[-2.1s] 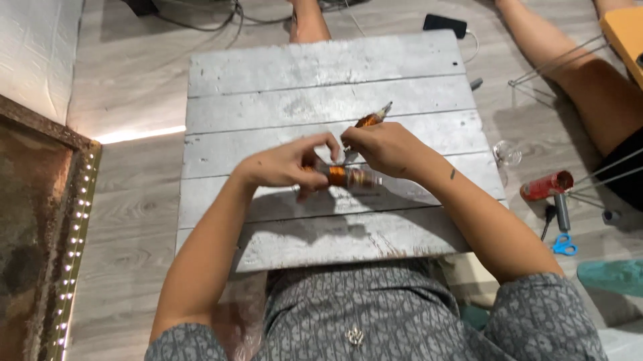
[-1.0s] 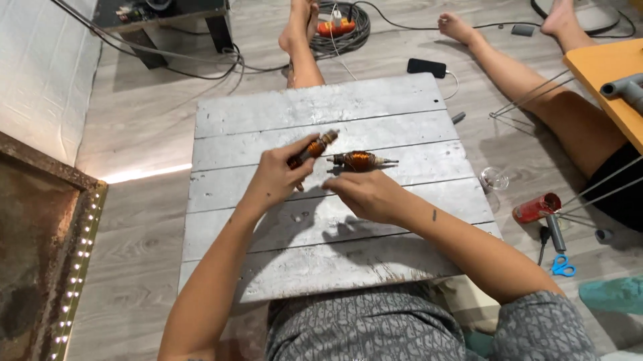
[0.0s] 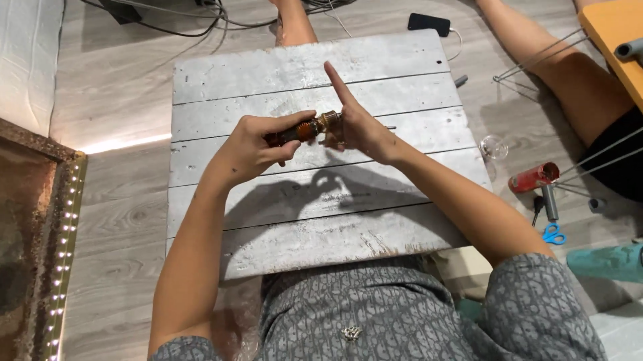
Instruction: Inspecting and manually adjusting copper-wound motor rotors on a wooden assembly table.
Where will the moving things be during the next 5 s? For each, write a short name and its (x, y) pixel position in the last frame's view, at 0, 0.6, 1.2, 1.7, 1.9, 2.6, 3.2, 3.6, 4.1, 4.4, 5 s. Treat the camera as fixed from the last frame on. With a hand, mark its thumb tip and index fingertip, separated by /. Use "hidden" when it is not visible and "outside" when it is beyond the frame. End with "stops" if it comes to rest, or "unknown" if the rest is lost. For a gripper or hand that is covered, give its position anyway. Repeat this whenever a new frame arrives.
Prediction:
copper-wound rotor with exposed steel core: (296, 132) (278, 110) (298, 101) (305, 125) (316, 152) (299, 122) (306, 140) (292, 123) (309, 149) (298, 123) (305, 166)
left hand: (297, 142)/(310, 110) (282, 120)/(284, 84) (297, 117)/(311, 86) (308, 139)/(318, 105) (312, 163)/(325, 132) (303, 135)/(308, 104) (310, 151)/(305, 129) (297, 141)/(293, 108) (311, 160)/(307, 141) (301, 131)/(293, 110) (304, 174)/(301, 158)
right hand: (344, 115)/(326, 63) (353, 95)/(356, 58) (321, 127)/(330, 84) (330, 136)/(326, 139) (335, 144)/(333, 130) (328, 141)/(323, 148) (328, 135)/(330, 145) (325, 145)/(317, 154) (326, 138)/(329, 143) (320, 146)/(318, 152) (322, 142)/(323, 151)

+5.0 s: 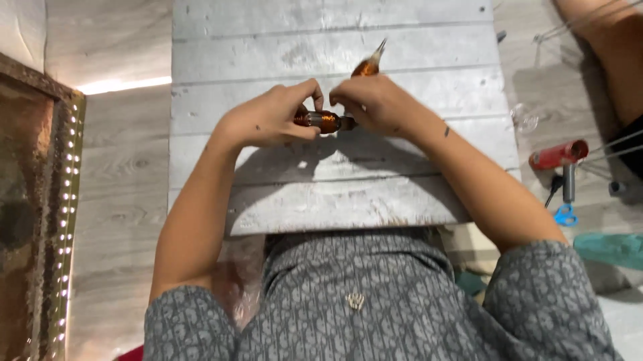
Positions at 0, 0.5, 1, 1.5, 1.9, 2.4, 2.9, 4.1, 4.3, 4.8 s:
copper-wound rotor with exposed steel core: (318, 120) (312, 83) (297, 51) (273, 43) (285, 49) (251, 34) (212, 30) (291, 51) (308, 81) (321, 103)
copper-wound rotor with white shaft collar: (366, 69) (366, 69) (363, 67) (379, 53) (379, 43) (394, 41) (396, 73) (367, 37) stops
left hand: (316, 130)/(314, 111) (319, 101)/(327, 59) (302, 68)/(302, 19) (277, 55)/(273, 14) (288, 61)/(287, 18) (258, 38)/(248, 1) (228, 24)/(230, 26) (301, 60)/(299, 20) (314, 100)/(321, 49) (321, 114)/(327, 89)
right hand: (340, 94)/(340, 105) (335, 101)/(332, 91) (360, 90)/(354, 41) (372, 64)/(371, 31) (370, 57)/(385, 24) (382, 60)/(377, 19) (407, 88)/(388, 55) (338, 93)/(329, 90) (340, 95)/(331, 106) (350, 93)/(349, 104)

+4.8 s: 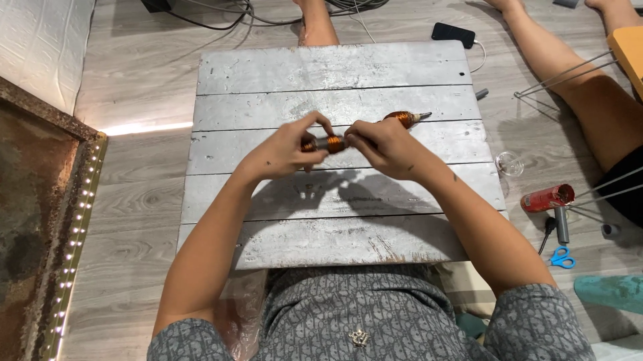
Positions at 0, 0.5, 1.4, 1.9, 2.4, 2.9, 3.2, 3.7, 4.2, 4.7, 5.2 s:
copper-wound rotor with exposed steel core: (325, 144) (325, 129) (307, 98) (293, 97) (291, 108) (291, 94) (289, 110) (297, 113) (266, 97) (329, 127) (321, 121)
copper-wound rotor with white shaft collar: (398, 121) (398, 121) (398, 121) (398, 121) (398, 121) (398, 121) (398, 121) (382, 127) (399, 144) (394, 151) (394, 151)
left hand: (325, 153)/(331, 133) (328, 142)/(330, 111) (317, 115)/(318, 75) (296, 108)/(299, 81) (292, 115)/(303, 100) (295, 111)/(296, 76) (296, 122)/(295, 96) (304, 120)/(304, 97) (269, 101)/(267, 74) (328, 138)/(340, 107) (328, 131)/(327, 94)
right hand: (351, 137)/(350, 146) (345, 141)/(347, 161) (330, 100)/(323, 97) (290, 207)/(276, 161) (358, 129)/(375, 132) (459, 67)/(475, 35) (451, 75)/(464, 53) (371, 142)/(383, 99) (401, 159)/(387, 121) (340, 152)/(363, 96) (355, 161)/(340, 168)

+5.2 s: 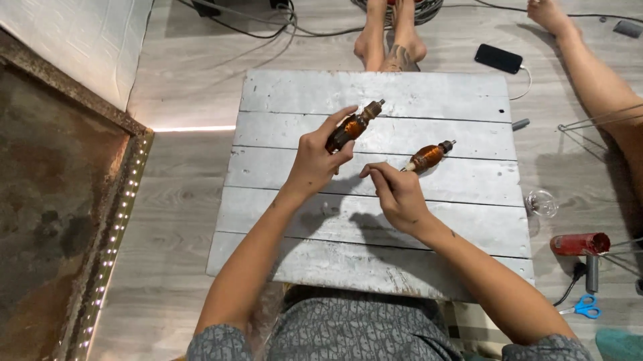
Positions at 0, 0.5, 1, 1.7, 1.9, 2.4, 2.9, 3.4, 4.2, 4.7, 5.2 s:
copper-wound rotor with exposed steel core: (347, 131) (356, 183) (348, 172) (350, 146) (351, 145) (339, 136) (318, 129) (253, 117) (300, 128) (348, 185) (337, 162)
copper-wound rotor with white shaft collar: (427, 157) (427, 157) (427, 157) (427, 157) (427, 157) (427, 157) (403, 168) (436, 143) (426, 154) stops
left hand: (352, 141)/(354, 108) (358, 189)/(363, 161) (347, 183)/(347, 163) (355, 157)/(350, 129) (355, 157)/(354, 131) (349, 142)/(340, 128) (327, 131)/(317, 123) (242, 104)/(237, 105) (310, 133)/(297, 115) (353, 200)/(346, 176) (332, 170)/(332, 150)
right hand: (374, 170)/(360, 174) (384, 158)/(381, 165) (387, 176)/(369, 165) (365, 162)/(360, 164) (368, 159)/(362, 165) (378, 178)/(370, 147) (401, 183)/(399, 163) (440, 158)/(430, 132) (324, 142)/(320, 145) (370, 141)/(372, 152) (361, 167)/(360, 175)

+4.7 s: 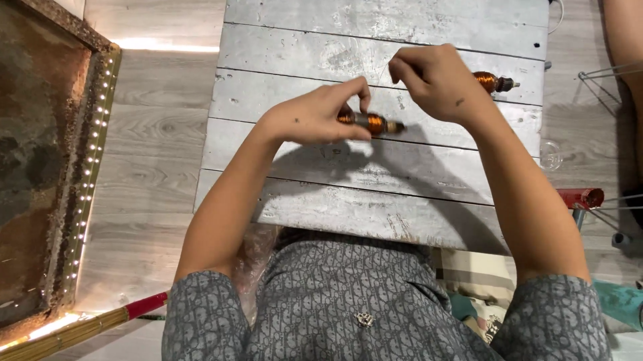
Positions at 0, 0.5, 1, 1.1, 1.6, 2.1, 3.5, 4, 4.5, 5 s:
copper-wound rotor with exposed steel core: (364, 121) (358, 90) (346, 82) (350, 117) (352, 83) hidden (365, 112) (376, 78) (373, 100) (369, 104)
left hand: (369, 139)/(362, 110) (351, 99)/(354, 73) (340, 88)/(330, 65) (345, 117)/(341, 96) (347, 91)/(349, 97) (356, 73)/(351, 92) (360, 117)/(362, 87) (370, 89)/(366, 55) (376, 115)/(384, 90) (371, 120)/(377, 85)
right hand: (396, 66)/(396, 82) (378, 101)/(376, 111) (362, 123)/(358, 135) (369, 119)/(368, 113) (370, 111)/(364, 125) (363, 104)/(360, 117) (396, 63)/(398, 70) (399, 87)/(393, 91) (391, 94)/(387, 84) (391, 89)/(383, 82)

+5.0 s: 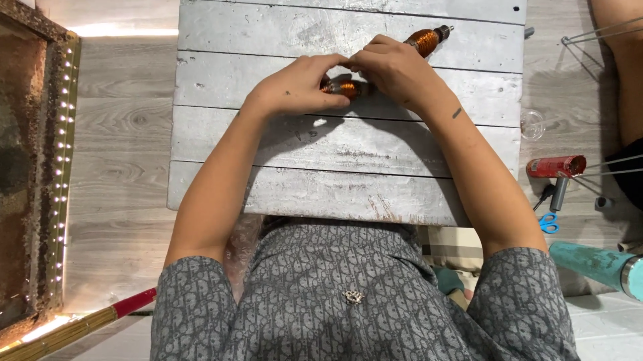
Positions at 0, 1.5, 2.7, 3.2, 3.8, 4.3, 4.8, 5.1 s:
copper-wound rotor with exposed steel core: (339, 87) outside outside outside outside (311, 2) (331, 49) (343, 94)
copper-wound rotor with white shaft collar: (422, 43) (462, 16) outside (485, 12) (496, 26) stops
left hand: (341, 104)/(347, 67) outside outside outside (304, 2)/outside (325, 17)/outside (341, 68)/(340, 30) (347, 106)/(346, 85)
right hand: (360, 70)/(352, 63) (446, 38)/outside outside (470, 14)/(482, 21) (390, 0)/outside (338, 29)/(336, 31) (363, 61)/(367, 78) (368, 51)/(372, 64)

